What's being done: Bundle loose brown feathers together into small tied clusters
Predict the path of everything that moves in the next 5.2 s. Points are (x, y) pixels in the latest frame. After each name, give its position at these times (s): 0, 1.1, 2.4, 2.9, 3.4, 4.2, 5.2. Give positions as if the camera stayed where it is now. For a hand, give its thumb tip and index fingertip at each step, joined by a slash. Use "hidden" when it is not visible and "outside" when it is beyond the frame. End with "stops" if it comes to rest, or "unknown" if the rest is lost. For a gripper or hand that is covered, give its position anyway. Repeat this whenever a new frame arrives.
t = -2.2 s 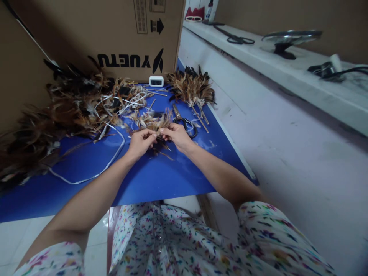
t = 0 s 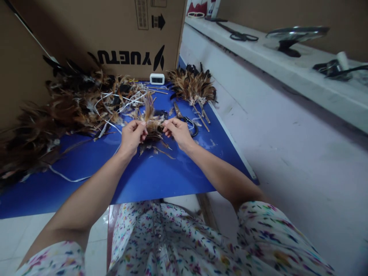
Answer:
small brown feather bundle: (147, 115) (135, 119) (147, 122) (149, 123) (136, 121) (154, 127) (152, 124)
left hand: (147, 122)/(144, 129) (131, 118)/(131, 119) (144, 125)/(145, 127) (149, 128)/(144, 126) (133, 118)/(130, 118) (154, 131)/(152, 128) (152, 127)/(150, 128)
right hand: (164, 122)/(165, 127) (163, 131)/(162, 135) (160, 129)/(161, 130) (160, 128)/(161, 130) (163, 129)/(163, 129) (160, 131)/(157, 127) (161, 124)/(163, 129)

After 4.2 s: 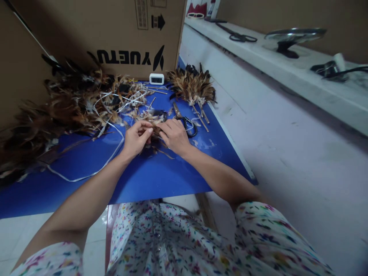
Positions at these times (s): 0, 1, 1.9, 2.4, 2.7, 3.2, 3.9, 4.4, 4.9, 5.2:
small brown feather bundle: (153, 127) (151, 124) (155, 127) (155, 127) (148, 120) (146, 118) (148, 122) (154, 123) (154, 123) (155, 126)
left hand: (154, 131)/(151, 127) (151, 127)/(149, 128) (156, 135)/(157, 136) (154, 133)/(154, 137) (148, 125)/(146, 129) (145, 124)/(144, 127) (150, 125)/(147, 128) (156, 130)/(153, 133) (156, 130)/(152, 134) (159, 132)/(154, 136)
right hand: (160, 131)/(156, 127) (160, 124)/(162, 129) (157, 127)/(160, 132) (157, 128)/(160, 131) (162, 130)/(160, 130) (160, 137)/(158, 140) (159, 128)/(160, 125) (155, 137)/(155, 133) (158, 130)/(161, 130) (157, 131)/(161, 131)

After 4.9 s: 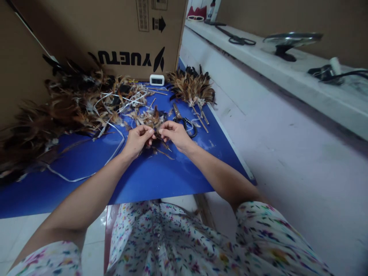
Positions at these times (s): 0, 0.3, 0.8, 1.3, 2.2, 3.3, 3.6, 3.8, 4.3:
right hand: (158, 131)/(161, 131) (158, 132)/(161, 131) (156, 133)/(160, 134) (157, 134)/(160, 134) (154, 132)/(161, 135) (154, 132)/(158, 135) (158, 132)/(161, 135) (162, 141)/(166, 143) (166, 144)/(166, 147)

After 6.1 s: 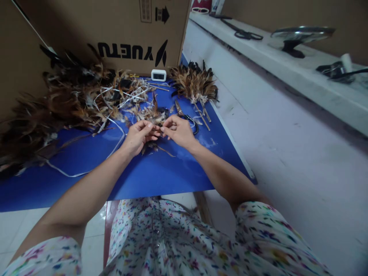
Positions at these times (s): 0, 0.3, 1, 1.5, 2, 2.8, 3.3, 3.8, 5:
left hand: (157, 123)/(152, 127) (155, 122)/(152, 127) (155, 122)/(151, 127) (156, 123)/(151, 128) (156, 123)/(151, 128) (160, 128)/(155, 131) (160, 128)/(155, 132) stops
right hand: (160, 128)/(164, 128) (160, 129)/(164, 128) (158, 137)/(156, 131) (156, 136)/(158, 136) (160, 126)/(162, 127) (160, 127)/(162, 126) (160, 128)/(162, 127) (160, 129)/(160, 128) (159, 130)/(160, 131)

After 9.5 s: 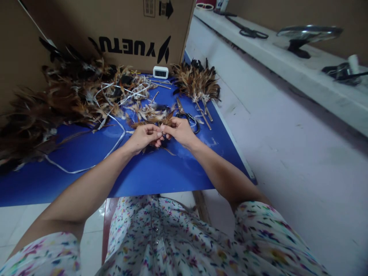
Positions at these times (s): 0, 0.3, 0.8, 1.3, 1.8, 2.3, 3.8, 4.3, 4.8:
small brown feather bundle: (160, 124) (160, 124) (159, 124) (152, 115) (149, 114) (149, 114) (152, 114) (159, 121) (159, 121)
single brown feather: hidden hidden hidden hidden hidden (153, 139) (169, 133) (171, 136) (172, 136)
left hand: (166, 134)/(161, 134) (166, 134)/(162, 134) (166, 132)/(161, 136) (156, 120)/(152, 125) (153, 118)/(150, 122) (153, 118)/(150, 122) (155, 120)/(151, 123) (161, 126)/(157, 129) (163, 129)/(159, 131)
right hand: (158, 127)/(164, 129) (158, 127)/(165, 128) (157, 129)/(163, 130) (164, 122)/(165, 124) (156, 145)/(155, 143) (154, 143)/(152, 144) (165, 129)/(168, 127) stops

